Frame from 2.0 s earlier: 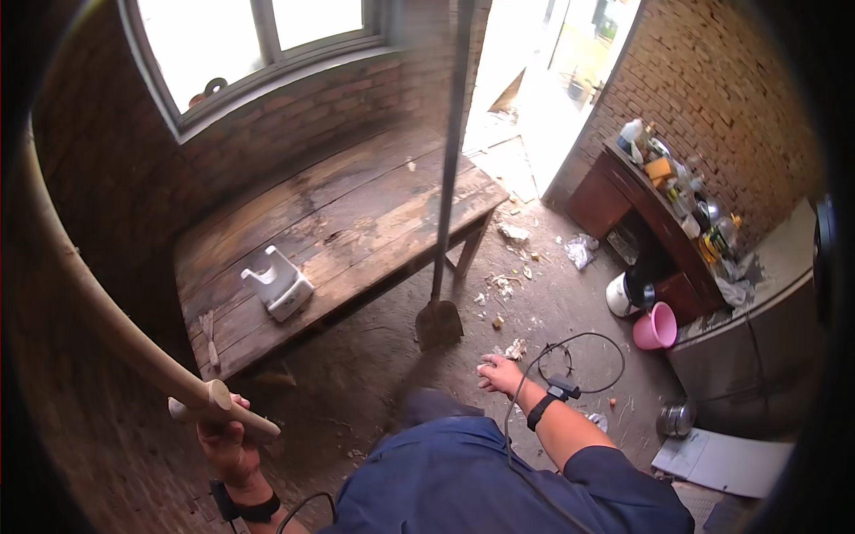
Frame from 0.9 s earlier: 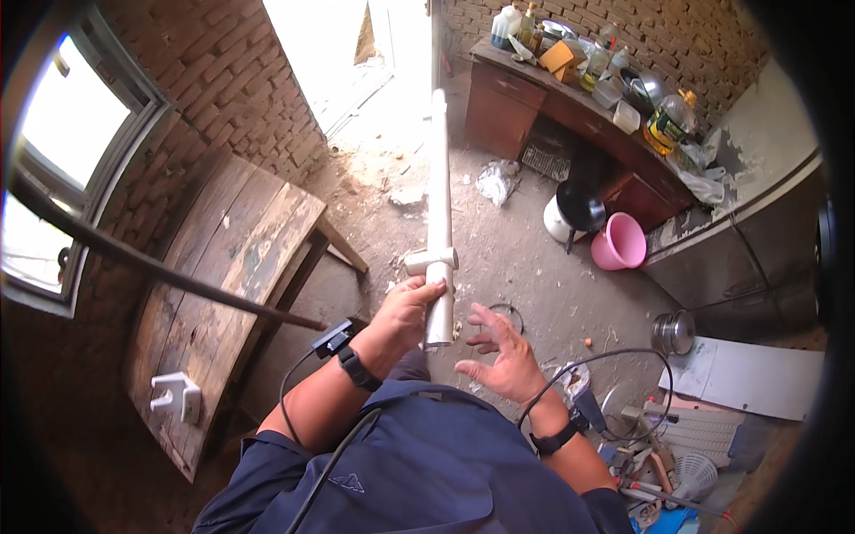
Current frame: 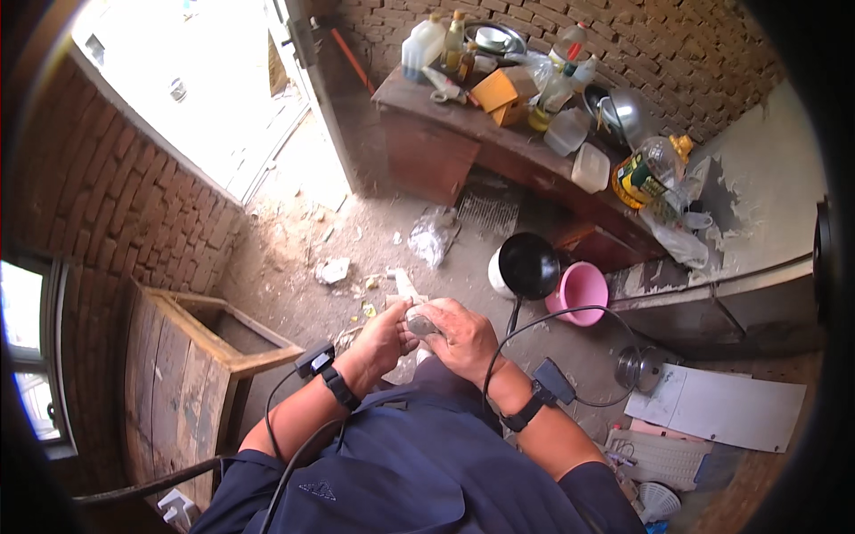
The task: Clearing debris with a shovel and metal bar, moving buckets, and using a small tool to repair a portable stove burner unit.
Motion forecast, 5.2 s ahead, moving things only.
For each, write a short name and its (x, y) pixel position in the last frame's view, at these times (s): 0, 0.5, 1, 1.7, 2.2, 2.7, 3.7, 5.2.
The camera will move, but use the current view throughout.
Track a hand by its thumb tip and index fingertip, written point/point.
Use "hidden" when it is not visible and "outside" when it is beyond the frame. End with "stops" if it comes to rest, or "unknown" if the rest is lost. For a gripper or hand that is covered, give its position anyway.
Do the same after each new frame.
pale pole with a short crosspiece: (412, 300) (471, 223) (558, 284) (628, 412) (667, 387) (686, 348) (678, 329) hidden
left hand: (406, 302)/(416, 308) (438, 238)/(446, 249) (437, 223)/(438, 232) (563, 307)/(555, 311) (598, 297)/(590, 301) (596, 307)/(586, 308) (603, 382)/(594, 382) (509, 479)/(502, 478)
right hand: (431, 337)/(424, 310) (483, 246)/(489, 223) (572, 302)/(583, 300) (633, 424)/(639, 424) (672, 406)/(678, 401) (692, 360)/(695, 352) (690, 322)/(686, 319) (545, 309)/(534, 298)

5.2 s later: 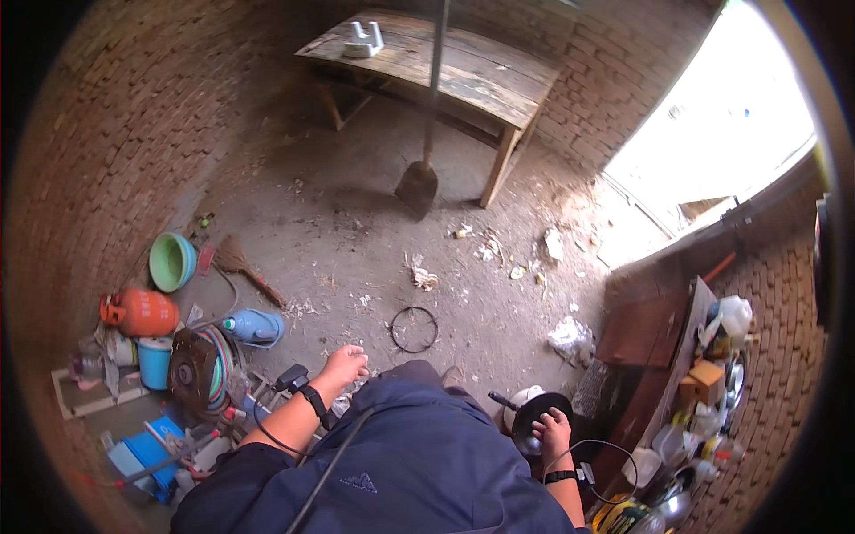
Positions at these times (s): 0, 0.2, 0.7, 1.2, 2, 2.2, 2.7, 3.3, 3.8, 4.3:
long-handled shovel: (433, 100) (433, 100) (433, 100) (433, 100) (408, 62) (375, 51) (314, 32) (276, 20) (274, 3) (225, 52)
left hand: (366, 358)/(364, 352) (356, 355)/(353, 350) (312, 302)/(312, 302) (299, 251)/(298, 255) (262, 230)/(264, 236) (230, 213)/(231, 216) (211, 169)/(212, 172) (205, 133)/(207, 136) (190, 88)/(191, 93) (204, 8)/(200, 12)
right hand: (544, 416)/(550, 408) (546, 386)/(550, 380) (510, 277)/(517, 275) (471, 47)/(484, 45) (404, 6)/(405, 9) (354, 12)/(356, 13) (286, 4)/(288, 6) outside outside (232, 25)/(233, 18)

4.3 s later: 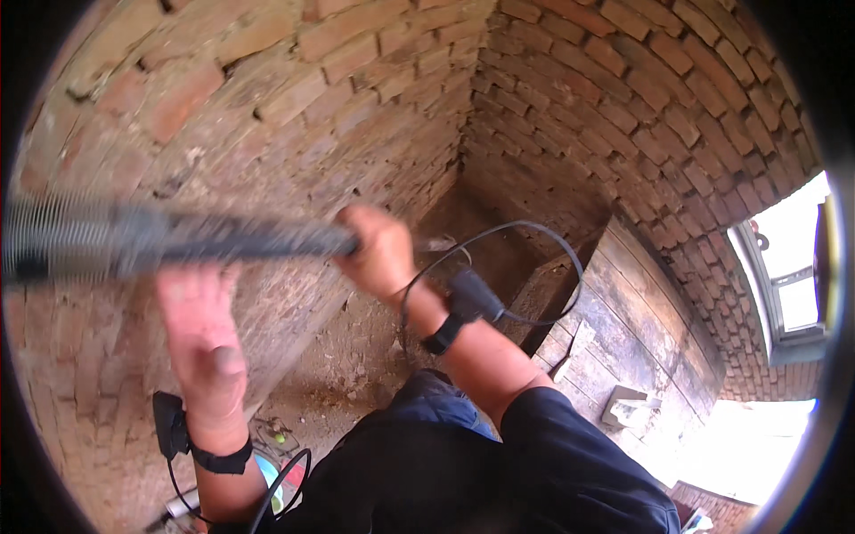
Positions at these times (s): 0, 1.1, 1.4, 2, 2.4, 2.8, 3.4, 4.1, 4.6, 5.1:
long-handled shovel: (287, 240) (306, 340) (271, 395) (237, 482) (259, 456) (323, 366) (287, 433) (258, 524) (266, 441) (234, 468)
left hand: (225, 365)/(174, 239) (213, 429)/(201, 421) (182, 492)/(171, 486) unknown
right hand: (340, 252)/(342, 225) (337, 317)/(330, 308) (291, 380)/(284, 372) (228, 501)/(222, 495) (244, 476)/(235, 471) (339, 356)/(330, 348) (297, 426)/(292, 421) (257, 533)/(250, 530) (276, 426)/(269, 423) (239, 461)/(234, 459)

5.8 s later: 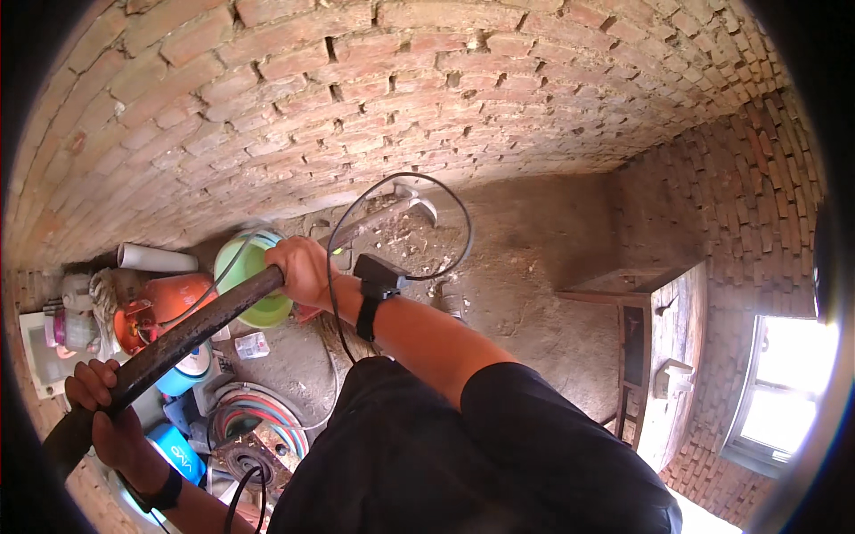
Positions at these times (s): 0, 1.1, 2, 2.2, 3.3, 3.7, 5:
long-handled shovel: (261, 284) (665, 393) (547, 341) (538, 333) (498, 458) (491, 405) (554, 400)
left hand: (99, 419)/(92, 400) (533, 376)/(527, 369) (528, 316)/(529, 318) (499, 290)/(498, 294) (505, 430)/(501, 438) (501, 351)/(497, 358) (528, 351)/(519, 359)
right hand: (278, 281)/(279, 270) (723, 410)/(718, 413) outside/(682, 530) outside/(676, 530) unknown

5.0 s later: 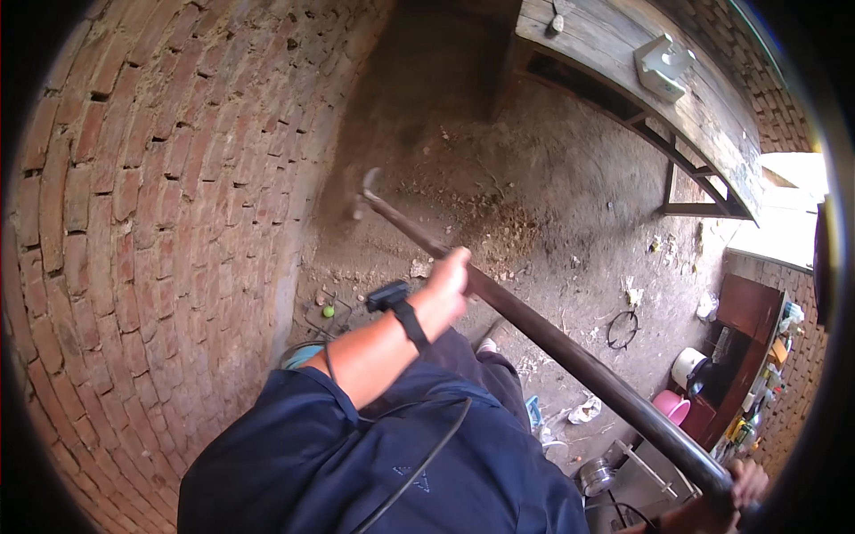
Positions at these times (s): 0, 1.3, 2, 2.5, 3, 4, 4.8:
long-handled shovel: (508, 304) (569, 394) (422, 389) (431, 396) (456, 400) (638, 413) (693, 363)
left hand: (470, 250)/(477, 260) (541, 336)/(545, 345) (376, 317)/(378, 321) (385, 332)/(389, 335) (407, 330)/(412, 335) (586, 360)/(589, 366) (604, 314)/(605, 319)
right hand: (724, 502)/(741, 494) (711, 533)/(722, 522) outside/(624, 509) (621, 533)/(643, 508) (633, 533)/(652, 513) (748, 488)/(760, 474) (783, 408)/(783, 403)

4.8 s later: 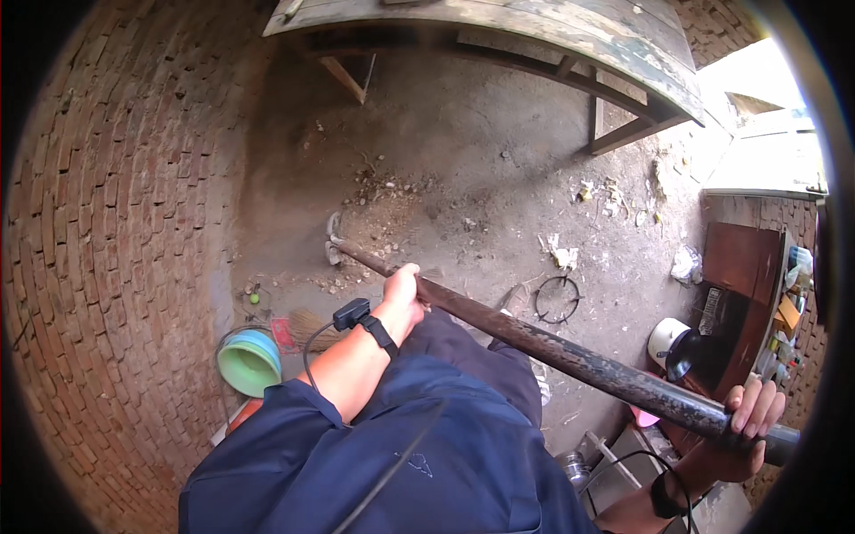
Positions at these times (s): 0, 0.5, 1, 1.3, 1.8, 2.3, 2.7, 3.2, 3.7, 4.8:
long-handled shovel: (501, 327) (617, 325) (563, 292) (548, 276) (648, 322) (540, 283) (540, 282) (641, 389) (504, 388) (625, 440)
left hand: (415, 266)/(422, 272) (591, 280)/(591, 290) (483, 238)/(487, 247) (451, 219)/(456, 227) (639, 289)/(640, 304) (469, 217)/(476, 226) (466, 212)/(472, 220) (599, 313)/(598, 321) (363, 254)/(368, 261) (502, 345)/(508, 357)

